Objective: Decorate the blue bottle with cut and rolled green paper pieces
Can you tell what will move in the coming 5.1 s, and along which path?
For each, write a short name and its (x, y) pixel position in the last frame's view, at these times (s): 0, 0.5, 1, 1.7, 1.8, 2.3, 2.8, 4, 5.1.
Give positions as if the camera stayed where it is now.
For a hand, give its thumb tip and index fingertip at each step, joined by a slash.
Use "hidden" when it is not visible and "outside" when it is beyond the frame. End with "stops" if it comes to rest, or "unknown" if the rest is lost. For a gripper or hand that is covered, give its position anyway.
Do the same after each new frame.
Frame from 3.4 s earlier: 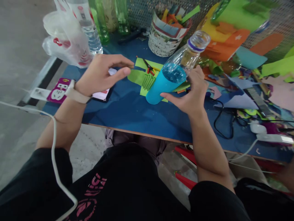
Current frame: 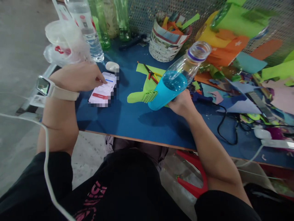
clear bottle wrapped in blue paper with green wings: (174, 80) (174, 80) (174, 80) (173, 80) (174, 80) (171, 83) (187, 101) (182, 88) (170, 61)
right hand: (160, 98)/(160, 93) (162, 97)/(161, 97) (161, 98)/(160, 95) (167, 94)/(169, 94) (168, 93)/(169, 93) (160, 100)/(161, 100) unknown

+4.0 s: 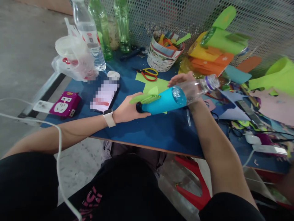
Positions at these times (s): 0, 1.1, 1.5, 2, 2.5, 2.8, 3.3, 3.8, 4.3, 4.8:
clear bottle wrapped in blue paper with green wings: (177, 96) (166, 73) (166, 72) (166, 72) (168, 74) (170, 75) (177, 69) (199, 55) (184, 63) (184, 63)
light green paper sheet: (154, 86) (154, 86) (154, 86) (154, 86) (154, 86) (154, 86) (154, 97) (156, 90) (161, 115) (164, 119)
left hand: (151, 113)/(151, 99) (147, 87)/(143, 81) (134, 72)/(131, 69) (147, 93)/(153, 78) (150, 102)/(151, 93) (150, 95)/(149, 100) (151, 108)/(154, 96) (146, 95)/(152, 92) (159, 132)/(167, 121) (161, 125)/(159, 123)
right hand: (187, 72)/(165, 81) (167, 89)/(178, 65) (191, 79)/(193, 79) (183, 89)/(182, 87) (180, 89)/(187, 93) (175, 89)/(180, 90) (157, 93)/(167, 88) (174, 78)/(175, 76) (162, 86)/(177, 79) (161, 101)/(169, 103)

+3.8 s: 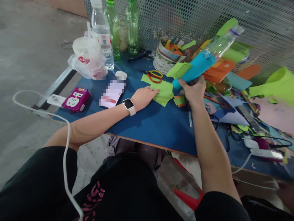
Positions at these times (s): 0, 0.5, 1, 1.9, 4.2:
clear bottle wrapped in blue paper with green wings: (204, 60) (189, 68) stops
light green paper sheet: (161, 91) (166, 114) (169, 118) (163, 124) (159, 122)
left hand: (151, 95)/(157, 93) (163, 130)/(171, 120) (166, 124)/(163, 122) (152, 104)/(157, 97) (159, 106)/(153, 107)
right hand: (179, 80)/(180, 79) (167, 88)/(181, 82) (166, 102)/(173, 104) (156, 108)/(156, 99) unknown

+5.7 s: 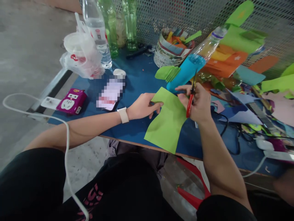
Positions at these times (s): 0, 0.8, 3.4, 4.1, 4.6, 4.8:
light green paper sheet: (167, 120) (167, 124) (167, 109) (165, 110) (167, 108) (171, 104)
scissors with red and yellow handles: (192, 96) (183, 101) (197, 110) (195, 110) (194, 109) (203, 113)
right hand: (176, 95)/(184, 96) (173, 103)/(178, 102) (179, 108)/(187, 108) (177, 108)/(185, 108) (176, 109)/(186, 107) (181, 109)/(191, 107)

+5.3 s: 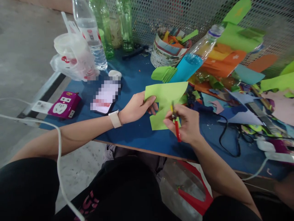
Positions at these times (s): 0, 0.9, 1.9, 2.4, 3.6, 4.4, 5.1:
light green paper sheet: (165, 98) (163, 93) (172, 93) (172, 92) (174, 92) (177, 96) (174, 95)
scissors with red and yellow handles: (175, 118) (162, 117) (164, 114) stops
left hand: (161, 95)/(156, 106) (162, 89)/(146, 106) (166, 98)/(148, 118) (160, 94)/(150, 106) (162, 95)/(161, 104) (165, 100)/(157, 109) (164, 100)/(160, 108)
right hand: (157, 122)/(169, 121) (158, 114)/(159, 132) (158, 115)/(156, 128) (158, 114)/(158, 128) stops

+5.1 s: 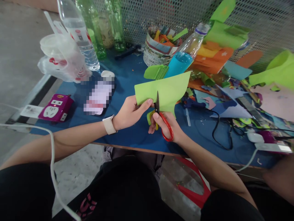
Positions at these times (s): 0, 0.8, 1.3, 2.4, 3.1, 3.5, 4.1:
left hand: (155, 98)/(153, 106) (154, 99)/(153, 106) (154, 99)/(151, 107) (154, 98)/(150, 107) (155, 99)/(151, 107) (154, 101)/(150, 109) (154, 104)/(147, 112)

